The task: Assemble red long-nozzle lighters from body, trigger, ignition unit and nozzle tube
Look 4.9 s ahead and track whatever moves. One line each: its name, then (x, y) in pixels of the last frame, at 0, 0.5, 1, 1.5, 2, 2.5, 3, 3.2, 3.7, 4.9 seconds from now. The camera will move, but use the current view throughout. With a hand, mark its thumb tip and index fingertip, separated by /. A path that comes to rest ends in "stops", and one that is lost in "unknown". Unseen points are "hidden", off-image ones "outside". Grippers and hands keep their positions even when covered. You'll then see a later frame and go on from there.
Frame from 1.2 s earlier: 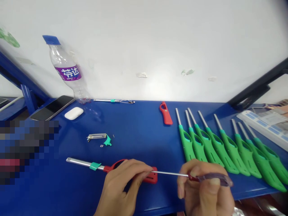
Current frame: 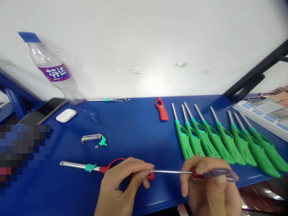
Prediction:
screwdriver with clear purple handle: (194, 173) (190, 174) (194, 168) (188, 165) (181, 169) (164, 169) (159, 161) (157, 160) (161, 162) (158, 165)
tiny screw: (152, 171) (155, 170) (159, 168) hidden hidden hidden hidden hidden hidden hidden
left hand: (145, 169)/(154, 171) (151, 176)/(156, 161) (148, 165)/(155, 165) (148, 169)/(159, 168) (148, 168)/(157, 163) (149, 169)/(158, 167) (151, 169)/(157, 171) (151, 169)/(154, 177) (152, 170)/(158, 175) (150, 175)/(152, 169)
right hand: (220, 174)/(198, 172) (204, 166)/(209, 156) (206, 163)/(211, 152) (200, 161)/(203, 153) (191, 169)/(187, 154) (167, 169)/(157, 154) (159, 164)/(148, 143) (158, 167)/(146, 146) (164, 167)/(154, 141) (162, 182)/(149, 177)

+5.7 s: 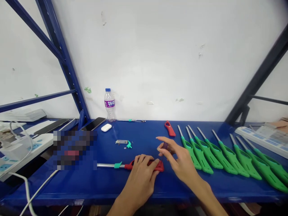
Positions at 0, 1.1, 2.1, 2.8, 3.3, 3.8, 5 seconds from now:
screwdriver with clear purple handle: (163, 149) (165, 146) (168, 147) (165, 147) (167, 145) (165, 147) (165, 145)
left hand: (157, 172)/(163, 163) (153, 167)/(160, 158) stops
right hand: (162, 151)/(157, 140) (164, 145)/(160, 136) (166, 146)/(162, 138) (167, 144)/(161, 136) (166, 143)/(162, 136) (167, 144)/(160, 137) (164, 147)/(162, 137)

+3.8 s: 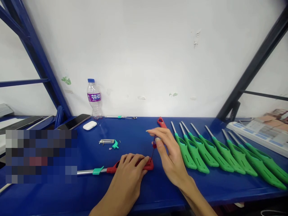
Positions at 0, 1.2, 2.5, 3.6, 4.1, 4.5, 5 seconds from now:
red long-nozzle lighter: (113, 170) (113, 171) (113, 170) (126, 168) (118, 175) (118, 171) (134, 164)
screwdriver with clear purple handle: (154, 145) (152, 141) (153, 144) (156, 138) hidden hidden hidden
left hand: (142, 168)/(150, 158) (143, 169)/(150, 159) (142, 168)/(150, 158) (113, 172)/(118, 173) (98, 185)/(109, 174) (102, 175)/(111, 168) (123, 171)/(128, 166)
right hand: (157, 141)/(148, 132) (154, 144)/(151, 132) (153, 143)/(148, 135) (156, 139)/(153, 132) (153, 141)/(149, 136) (135, 174)/(139, 161) (157, 143)/(155, 146)

